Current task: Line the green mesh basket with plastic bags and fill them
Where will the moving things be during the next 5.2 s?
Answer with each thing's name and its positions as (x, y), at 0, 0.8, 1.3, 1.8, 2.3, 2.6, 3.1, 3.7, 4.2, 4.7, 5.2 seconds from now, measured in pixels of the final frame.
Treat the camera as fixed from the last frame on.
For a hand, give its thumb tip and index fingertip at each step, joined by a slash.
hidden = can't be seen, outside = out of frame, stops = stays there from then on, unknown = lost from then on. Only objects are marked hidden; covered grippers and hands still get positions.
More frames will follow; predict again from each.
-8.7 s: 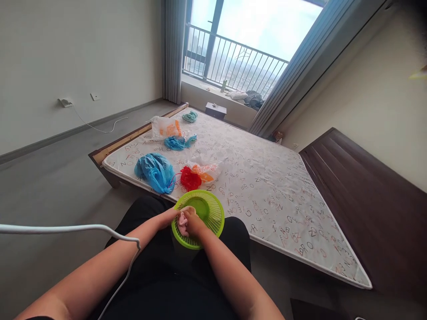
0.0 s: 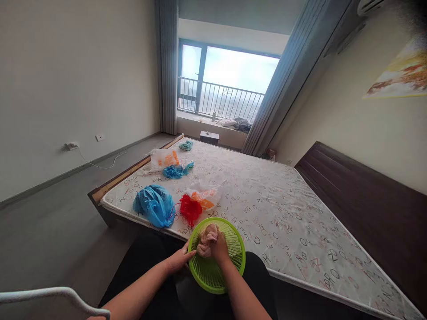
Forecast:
green mesh basket: hidden (223, 249) (224, 229) (223, 223) stops
pink cloth: (207, 240) (212, 240) (223, 222) (188, 210) (172, 212) (165, 209) (166, 209) stops
right hand: (209, 238)/(208, 232) (214, 232)/(210, 230) (230, 217)/(230, 219) (187, 217)/(192, 207) (188, 249)/(183, 232) (197, 272)/(190, 270) (191, 270)/(185, 269) (193, 271)/(190, 268) (193, 276)/(191, 271) stops

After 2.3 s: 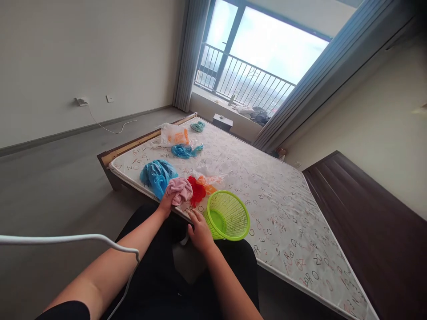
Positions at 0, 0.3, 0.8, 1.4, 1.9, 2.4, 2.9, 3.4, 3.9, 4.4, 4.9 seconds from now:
pink cloth: (179, 190) (171, 186) (172, 186) (176, 186) stops
red plastic bag: (196, 190) (196, 190) (196, 190) (196, 190) (196, 190) (196, 190) (196, 190) (196, 190) (195, 192) (195, 193) (202, 199)
left hand: (179, 190)/(177, 183) (174, 191)/(164, 184) (175, 204)/(168, 190) (184, 200)/(190, 196) (213, 192)/(213, 190) (197, 192)/(198, 186) (194, 206)/(195, 202) (194, 210)/(194, 205) (192, 211)/(194, 207) (189, 209)/(190, 203) unknown
right hand: (190, 227)/(187, 211) (195, 248)/(189, 245) (190, 246)/(184, 243) (191, 246)/(188, 242) (190, 250)/(188, 245) (187, 247)/(185, 243) (189, 249)/(187, 244) (189, 249)/(187, 244) (188, 248)/(186, 244) (189, 248)/(187, 244) (191, 239)/(188, 238)

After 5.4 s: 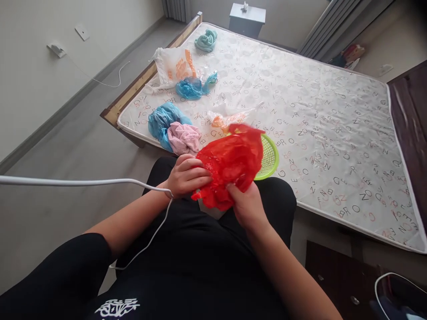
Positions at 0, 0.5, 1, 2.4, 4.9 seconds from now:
green mesh basket: (266, 157) (266, 157) (266, 157) (266, 157) (237, 167)
red plastic bag: (230, 166) (234, 195) hidden (217, 159) (198, 153)
left hand: (207, 182)/(213, 182) (201, 197)/(202, 188) (204, 204)/(202, 198) (193, 172)/(194, 169) unknown
right hand: (229, 178)/(230, 166) (248, 185)/(241, 167) (251, 190)/(245, 170) (241, 184)/(238, 175) (258, 170)/(262, 159)

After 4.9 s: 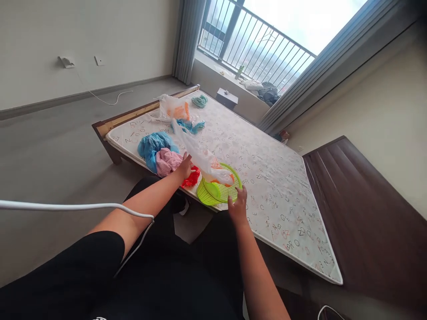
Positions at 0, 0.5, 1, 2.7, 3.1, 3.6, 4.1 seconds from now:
green mesh basket: (220, 186) (228, 189) stops
white plastic bag with orange print: hidden (223, 180) (230, 183) (222, 189) (221, 190) (222, 189) (224, 199)
right hand: (231, 197)/(233, 189) (229, 198)/(240, 191) (250, 199)/(249, 200) (238, 206)/(229, 198) (234, 211)/(231, 203) (228, 202)/(229, 199) (239, 192)/(241, 193)

